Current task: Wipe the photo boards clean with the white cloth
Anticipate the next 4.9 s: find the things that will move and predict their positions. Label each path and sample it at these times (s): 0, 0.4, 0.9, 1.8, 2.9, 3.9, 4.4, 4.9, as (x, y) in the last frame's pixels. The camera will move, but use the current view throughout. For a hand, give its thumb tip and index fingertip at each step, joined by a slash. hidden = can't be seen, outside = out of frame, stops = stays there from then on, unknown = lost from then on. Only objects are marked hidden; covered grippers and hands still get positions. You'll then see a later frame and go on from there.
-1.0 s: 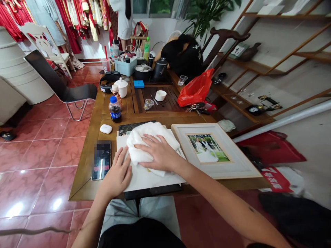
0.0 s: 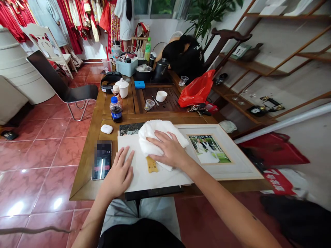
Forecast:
white cloth: (161, 142) (168, 159) (184, 168) (168, 138) (162, 148) (181, 166) (171, 142) (159, 138)
right hand: (148, 155)/(146, 140) (157, 183)/(151, 162) (172, 195)/(166, 173) (154, 146)/(153, 133) (149, 173)/(146, 153) (167, 192)/(163, 170) (157, 155)/(155, 140) (144, 148)/(143, 135)

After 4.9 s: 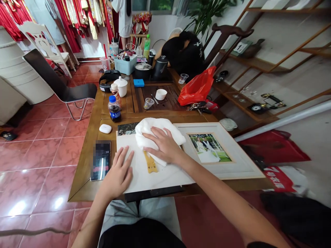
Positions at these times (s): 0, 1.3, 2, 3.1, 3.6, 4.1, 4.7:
white cloth: (158, 138) (162, 166) (177, 163) (177, 162) (166, 139) (153, 140) (158, 165)
right hand: (143, 148)/(142, 135) (155, 201)/(146, 174) (163, 188)/(158, 168) (161, 187)/(159, 165) (149, 152)/(149, 136) (139, 161)/(136, 143) (148, 205)/(140, 176)

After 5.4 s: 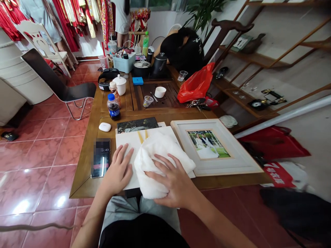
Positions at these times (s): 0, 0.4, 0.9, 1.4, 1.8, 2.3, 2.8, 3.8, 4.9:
white cloth: (161, 164) (182, 165) (169, 138) (175, 152) (178, 162) (164, 159) (157, 135) (160, 163) (163, 139)
right hand: (151, 201)/(144, 174) (169, 188)/(165, 168) (154, 151)/(154, 136) (162, 172)/(158, 153) (164, 186)/(159, 166) (152, 189)/(145, 164) (144, 151)/(142, 134) (152, 200)/(142, 173) (149, 158)/(147, 140)

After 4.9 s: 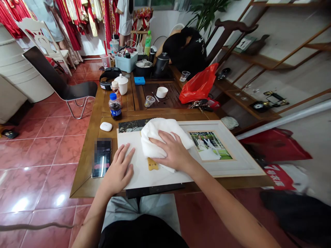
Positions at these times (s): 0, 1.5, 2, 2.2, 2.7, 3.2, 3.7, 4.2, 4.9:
white cloth: (164, 140) (174, 142) (179, 156) (175, 149) (164, 136) (162, 146) (166, 166) (157, 154) (155, 137)
right hand: (150, 158)/(148, 140) (160, 158)/(158, 141) (166, 176)/(162, 157) (162, 168)/(159, 150) (150, 148)/(148, 134) (150, 171)/(145, 151) (156, 206)/(146, 176) (146, 177)/(139, 158) (143, 153)/(139, 137)

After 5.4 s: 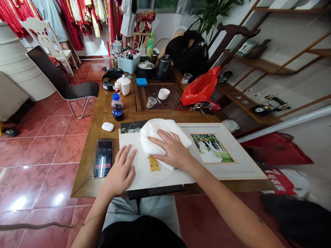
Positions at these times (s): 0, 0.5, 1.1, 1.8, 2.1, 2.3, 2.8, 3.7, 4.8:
white cloth: (163, 140) (172, 162) (182, 159) (169, 136) (161, 136) (160, 137) (168, 157) (159, 158) (163, 141)
right hand: (150, 155)/(148, 139) (160, 192)/(153, 167) (169, 181)/(164, 161) (154, 145)/(154, 131) (147, 148)/(146, 133) (146, 151)/(144, 135) (154, 185)/(149, 162) (148, 186)/(141, 163) (150, 158)/(147, 140)

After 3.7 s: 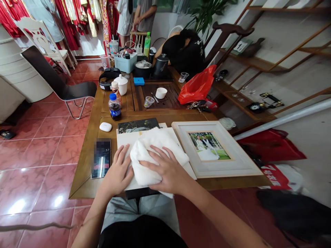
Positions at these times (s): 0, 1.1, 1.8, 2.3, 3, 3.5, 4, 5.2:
white cloth: (157, 157) (160, 140) (178, 161) (172, 143) (170, 139) (181, 160) (249, 156) (235, 152)
left hand: (131, 166)/(136, 153) (131, 167)/(136, 150) (131, 166)/(136, 150) (131, 167)/(136, 150) (131, 166)/(136, 150) (130, 166)/(136, 151) (116, 166)/(129, 158) (116, 162)/(126, 151)
right hand: (146, 186)/(139, 162) (148, 157)/(145, 140) (166, 188)/(161, 165) (160, 161)/(157, 144) (158, 153)/(157, 137) (169, 183)/(165, 164) (219, 171)/(239, 153) (188, 155)/(173, 147)

